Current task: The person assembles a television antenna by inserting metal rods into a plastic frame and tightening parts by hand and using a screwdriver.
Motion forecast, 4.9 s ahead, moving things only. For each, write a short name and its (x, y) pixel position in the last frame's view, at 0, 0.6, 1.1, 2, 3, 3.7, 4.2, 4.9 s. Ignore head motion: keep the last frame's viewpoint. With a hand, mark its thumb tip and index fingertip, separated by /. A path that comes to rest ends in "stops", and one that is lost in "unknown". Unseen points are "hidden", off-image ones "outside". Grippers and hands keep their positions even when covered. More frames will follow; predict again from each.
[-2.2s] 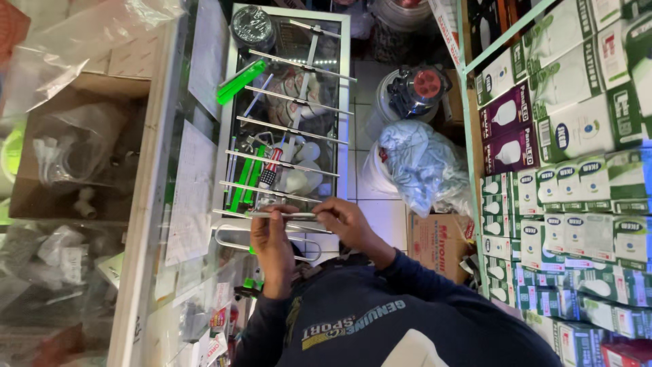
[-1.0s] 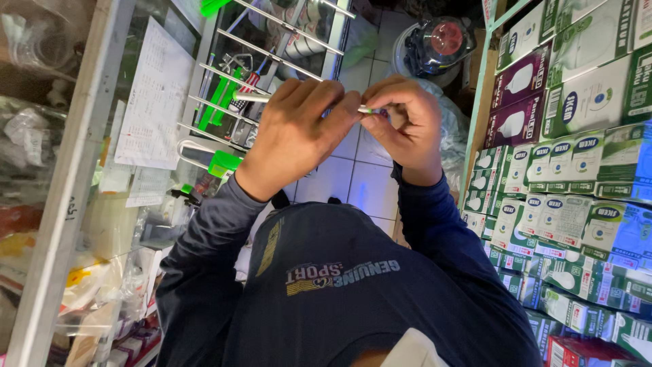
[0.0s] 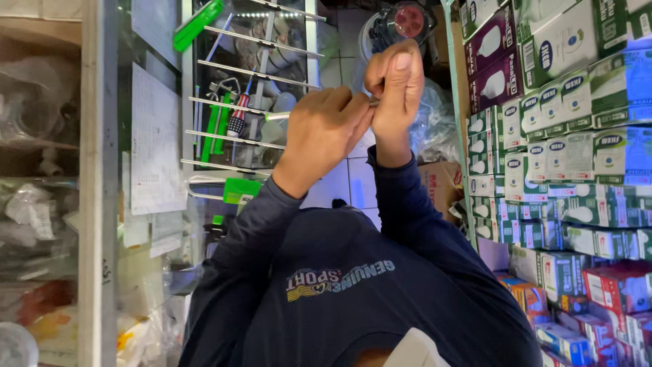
thin silver metal rod: (321, 109) (288, 129) (287, 127) (288, 129) (354, 110) (337, 107) (339, 112) (330, 112)
left hand: (373, 110)/(357, 111) (333, 127)/(320, 132) (333, 119)/(318, 124) (328, 123)/(317, 122) (319, 128)/(314, 120) (304, 125)/(303, 112) (312, 126)/(314, 118) (308, 123)/(311, 118)
right hand: (404, 56)/(385, 70) (358, 82)/(349, 95) (343, 81)/(341, 92) (338, 110)/(340, 109) (421, 88)/(414, 85) (391, 101)/(370, 106) (383, 108)/(363, 111) (365, 107)/(350, 111)

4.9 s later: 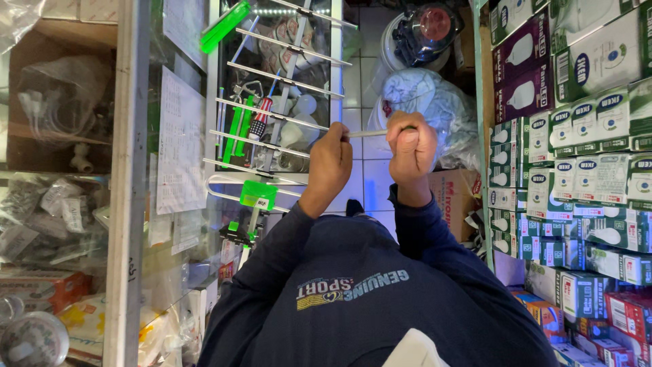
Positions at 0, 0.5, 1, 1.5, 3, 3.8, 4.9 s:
thin silver metal rod: (369, 133) (381, 133) (390, 132) (392, 131) (375, 156) (369, 148) (311, 154)
left hand: (343, 140)/(347, 135) (345, 145)/(348, 141) (350, 154)/(357, 138) (366, 170)/(356, 162) (362, 189)/(364, 191) (349, 173)/(354, 174) (262, 152)/(270, 142)
right hand: (411, 134)/(392, 135) (438, 127)/(413, 132) (466, 112)/(438, 121) (445, 80)/(424, 101) (392, 120)/(382, 136) (396, 118)/(385, 130) (357, 167)/(362, 158)

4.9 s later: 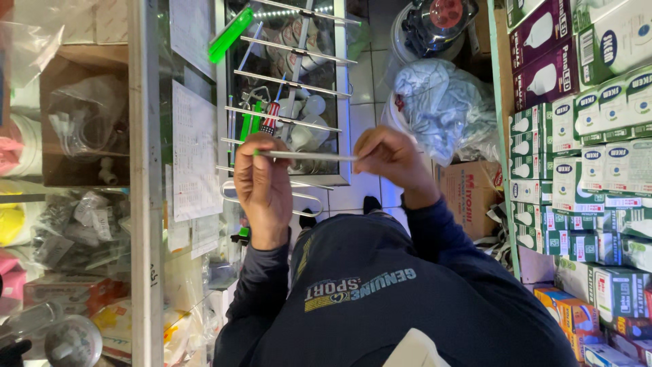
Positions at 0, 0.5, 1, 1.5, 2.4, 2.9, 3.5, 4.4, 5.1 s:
thin silver metal rod: (311, 156) (284, 145) (340, 189) (319, 164) (264, 153) (242, 149) (235, 147) (217, 119) (215, 71)
left hand: (261, 158)/(269, 148) (299, 154)/(316, 143) (331, 199)/(327, 196) (338, 176)/(345, 162) (287, 162)/(284, 157) (268, 159)/(268, 152) (263, 151)/(262, 144) (247, 118)/(246, 116) (190, 45)/(203, 50)
right hand: (359, 165)/(364, 156) (338, 172)/(343, 160) (355, 185)/(359, 177) (360, 163)/(365, 155) (300, 160)/(297, 155) (274, 155)/(271, 150) (277, 145)/(275, 136) (256, 113)/(251, 107) (318, 72)/(316, 69)

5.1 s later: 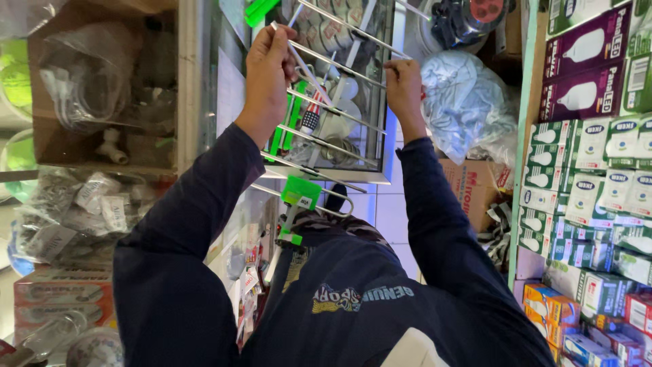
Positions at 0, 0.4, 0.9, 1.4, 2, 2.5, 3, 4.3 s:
thin silver metal rod: (303, 66) (302, 51) (316, 61) (321, 102) hidden hidden hidden (316, 104)
left hand: (280, 31)/(292, 39) (264, 25)/(278, 33) (285, 38)/(291, 40) (356, 123)/(358, 113) (360, 133)/(361, 126) (364, 132)/(368, 128) (373, 130)/(375, 131) (359, 108)/(351, 106)
right hand: (390, 70)/(389, 67) (371, 72)/(376, 65) (358, 90)/(359, 81) (359, 114)/(364, 112) (378, 88)/(374, 105) (385, 92)/(380, 110) (380, 101)/(376, 113) (368, 105)/(369, 97)

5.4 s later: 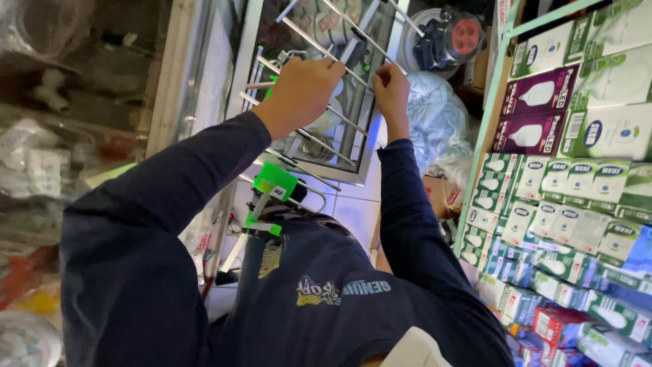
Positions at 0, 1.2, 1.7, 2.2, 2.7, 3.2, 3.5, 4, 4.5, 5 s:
thin silver metal rod: (301, 76) hidden hidden (332, 92) (329, 99) (350, 128) (386, 144) (382, 106) (399, 28) outside
thin silver metal rod: (254, 76) (254, 76) (254, 76) (254, 76) (254, 76) (254, 76) (254, 76) (254, 76) (254, 76) (255, 48)
left hand: (325, 85)/(334, 77) (342, 73)/(341, 66) (345, 68)/(343, 62) (326, 72)/(329, 71) (315, 65)/(311, 72) (335, 106)/(329, 100) (306, 130)/(304, 114) (283, 120)/(282, 102) (276, 92)/(271, 74) (283, 87)/(279, 66)
right hand: (375, 75)/(379, 73) (369, 79)/(373, 73) (385, 87)/(390, 79) (341, 122)/(339, 105) (343, 132)/(345, 122) (365, 158)/(367, 156) (392, 173)/(392, 164) (383, 135)/(379, 125) (403, 56)/(407, 53) (358, 1)/outside

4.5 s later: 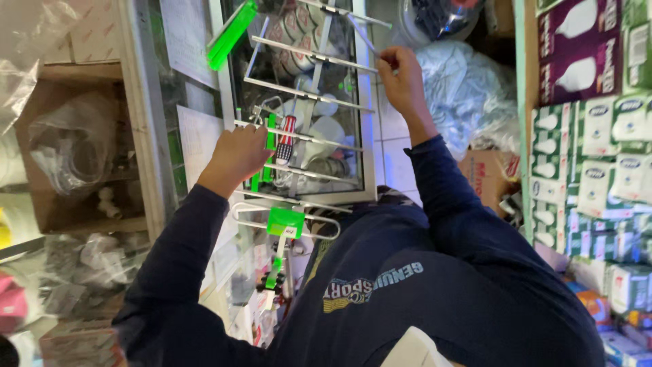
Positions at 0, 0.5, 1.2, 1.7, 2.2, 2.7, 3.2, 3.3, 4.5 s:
thin silver metal rod: (365, 38) (293, 13) hidden hidden hidden hidden hidden hidden (296, 63)
thin silver metal rod: (239, 133) (238, 124) (236, 125) (233, 108) (231, 91) (232, 81) (229, 79) (226, 77) hidden
left hand: (271, 153)/(260, 139) (274, 147)/(264, 130) (269, 141)/(259, 129) (262, 109)/(262, 108) (240, 110)/(239, 104) (241, 107)/(239, 99) (239, 104)/(235, 94) (237, 101)/(231, 87) (361, 220)/(350, 214)
right hand: (381, 62)/(383, 57) (319, 27)/(318, 22) (362, 97)/(362, 94) (382, 177)/(380, 172) (288, 152)/(281, 136) (241, 108)/(245, 98) (239, 107)/(241, 93) (235, 102)/(238, 89) (364, 188)/(361, 194)

